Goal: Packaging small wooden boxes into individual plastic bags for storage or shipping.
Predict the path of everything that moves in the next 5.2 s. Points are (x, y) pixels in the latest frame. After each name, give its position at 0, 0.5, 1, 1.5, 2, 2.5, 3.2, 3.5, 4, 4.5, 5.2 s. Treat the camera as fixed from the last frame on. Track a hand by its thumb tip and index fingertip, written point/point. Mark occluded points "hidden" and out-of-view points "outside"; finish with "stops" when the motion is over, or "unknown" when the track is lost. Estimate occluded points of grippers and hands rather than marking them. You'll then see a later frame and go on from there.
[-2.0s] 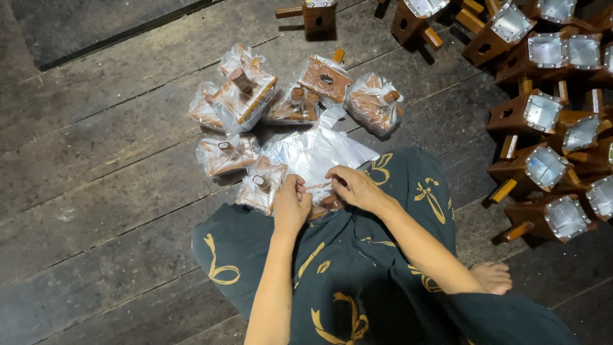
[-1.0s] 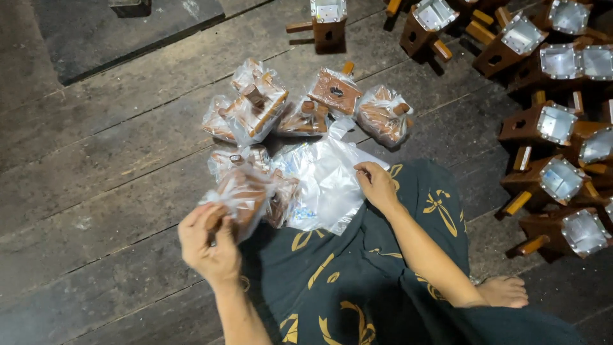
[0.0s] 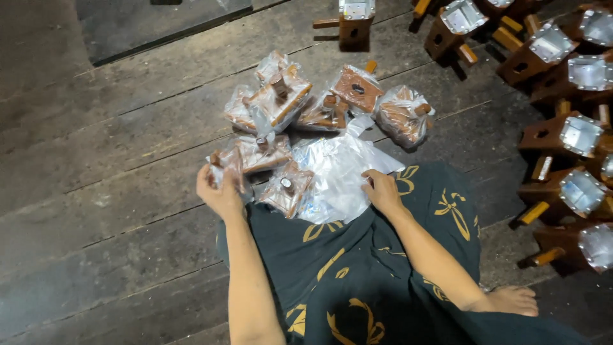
clear plastic bag: (340, 182) (376, 197) (367, 209) (346, 202) (378, 210) (364, 205) (358, 195) (373, 199) (377, 188) (368, 189) (345, 185)
left hand: (226, 168)/(207, 167) (313, 193)/(310, 181) (333, 196)/(336, 196) (297, 182)/(296, 177) (361, 208)/(337, 164) (343, 209)/(344, 190) (334, 192)/(332, 188) (328, 187)/(332, 201) (341, 203)/(335, 199) (338, 195)/(322, 184) (338, 181)/(342, 181)
right hand: (363, 184)/(363, 175) (380, 173)/(377, 174) (409, 158)/(377, 163) (379, 183)/(368, 181) (374, 189)/(371, 193) (373, 185)/(368, 189) (376, 179)/(389, 163) (341, 200)/(348, 195) (350, 190)/(354, 196) (353, 184)/(355, 187) (346, 188)/(347, 180)

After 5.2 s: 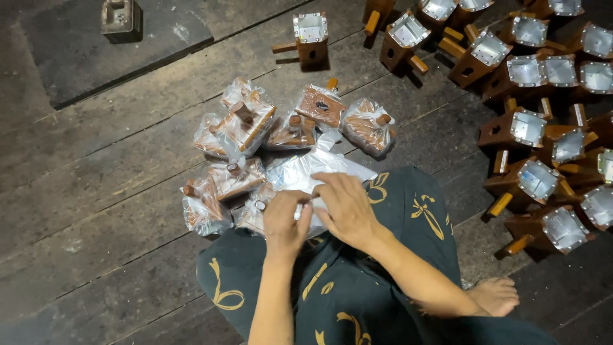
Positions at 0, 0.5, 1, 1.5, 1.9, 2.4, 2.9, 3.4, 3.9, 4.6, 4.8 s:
clear plastic bag: (314, 203) (316, 196) (323, 201) (320, 196) (325, 188) (326, 201) (314, 210) (300, 217) (318, 219) (340, 212) (345, 213)
wooden box with metal top and handle: (311, 40) (311, 40) (311, 40) (311, 37) (312, 37) (358, 143) (325, 229) (302, 236) (321, 219) (340, 210) (341, 210)
left hand: (308, 200)/(311, 200) (285, 213)/(285, 210) (313, 221)/(316, 220) (317, 213)/(317, 211) (305, 206)/(315, 206) (291, 201)/(287, 197) (295, 213)/(298, 214) (274, 230)/(277, 233) (291, 222)/(297, 231) (312, 224)/(316, 227) (310, 221)/(312, 223)
right hand: (315, 206)/(316, 198) (351, 202)/(346, 194) (285, 72)/(289, 70) (289, 48)/(292, 56) (303, 66)/(303, 66) (374, 171)/(371, 169) (348, 233)/(337, 230) (334, 234)/(325, 227) (336, 224)/(339, 224) (369, 227)/(371, 209) (387, 218)/(390, 210)

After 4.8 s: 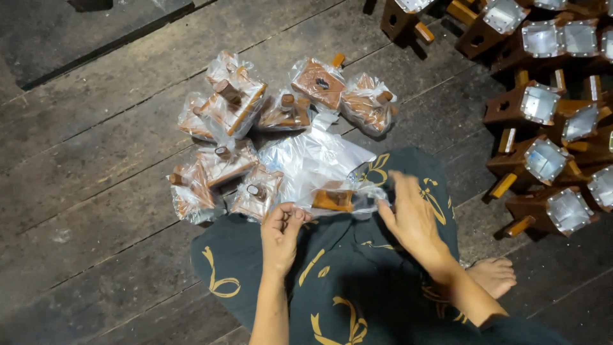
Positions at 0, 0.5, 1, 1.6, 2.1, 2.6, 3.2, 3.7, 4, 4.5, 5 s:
clear plastic bag: (337, 199) (333, 202) (329, 197) (326, 193) (323, 195) (319, 196) (321, 195) stops
left hand: (301, 209)/(303, 210) (307, 213)/(307, 211) (304, 190)/(309, 194) (317, 185)/(316, 170) (314, 185)/(304, 169) (307, 183)/(309, 167) (296, 196)/(296, 193) (309, 191)/(310, 192) (323, 184)/(321, 183) (324, 186)/(319, 171) (314, 184)/(312, 173)
right hand: (382, 203)/(385, 195) (358, 199)/(369, 208) (356, 178)/(355, 172) (317, 173)/(316, 165) (325, 170)/(322, 161) (326, 183)/(319, 179) (347, 180)/(348, 179) (345, 171)/(346, 172) (324, 171)/(330, 163) (321, 176)/(320, 172) (324, 183)/(322, 184)

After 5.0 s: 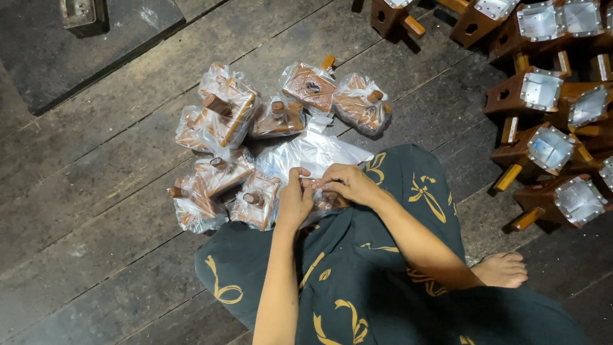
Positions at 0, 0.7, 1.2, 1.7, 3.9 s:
clear plastic bag: (326, 197) (326, 196) (321, 198) (303, 86) (361, 101)
wooden box with metal top and handle: (327, 198) (326, 197) (321, 198) (303, 86) (361, 101)
left hand: (312, 188)/(309, 177) (313, 185)/(314, 184) (300, 190)/(303, 185) (313, 204)/(304, 180) (336, 180)/(335, 179)
right hand: (320, 187)/(319, 188) (322, 181)/(323, 181) (328, 203)/(320, 190) (313, 83)/(306, 72) unknown

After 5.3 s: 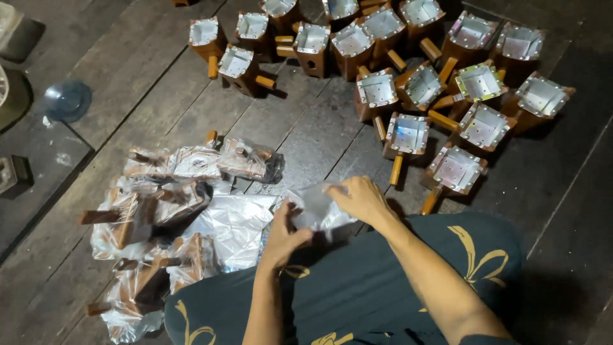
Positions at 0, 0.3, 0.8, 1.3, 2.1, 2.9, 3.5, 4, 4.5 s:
clear plastic bag: (318, 206) (317, 206) (310, 208) (321, 179) (326, 193) (292, 197) (298, 194) (339, 199) (331, 218)
left hand: (312, 228)/(297, 202) (303, 196)/(305, 191) (282, 204)/(290, 216) (301, 207)/(299, 196) (307, 206)/(293, 209) (252, 209)/(246, 212) (272, 220)/(271, 217) (292, 212)/(292, 215) (294, 238)/(298, 225)
right hand: (329, 192)/(340, 200) (332, 194)/(329, 189) (317, 193)/(325, 181) (312, 210)/(310, 194) (310, 208)/(310, 203) (335, 183)/(339, 179) (337, 185)/(323, 177) (373, 171)/(382, 172) (387, 162)/(413, 158)

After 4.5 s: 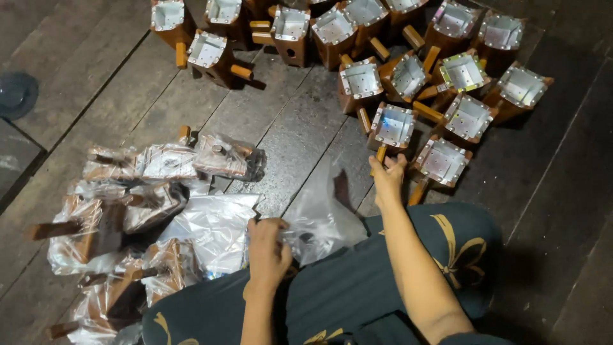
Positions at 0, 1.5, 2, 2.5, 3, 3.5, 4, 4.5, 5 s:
clear plastic bag: (321, 220) (283, 228) (276, 234) (281, 226) (272, 245) (306, 251) (316, 218) (320, 211) (321, 203)
wooden box with metal top and handle: (392, 129) (348, 254) (307, 278) (293, 294) (294, 254) (304, 238) (309, 218) (311, 216) (318, 207)
left hand: (283, 243)/(286, 229) (267, 244)/(260, 237) (259, 264)/(262, 262) (260, 277)/(266, 282) (265, 279)/(268, 277) (321, 319)/(316, 322) (303, 255)/(298, 250) (293, 238)/(294, 239) (296, 206)/(301, 212)
right hand: (373, 158)/(398, 154) (367, 253)/(366, 244) (342, 282)/(329, 233) (326, 289)/(313, 219) (331, 258)/(323, 218) (349, 236)/(340, 202) (331, 223)/(351, 190) (364, 182)/(356, 176) (360, 161)/(346, 153)

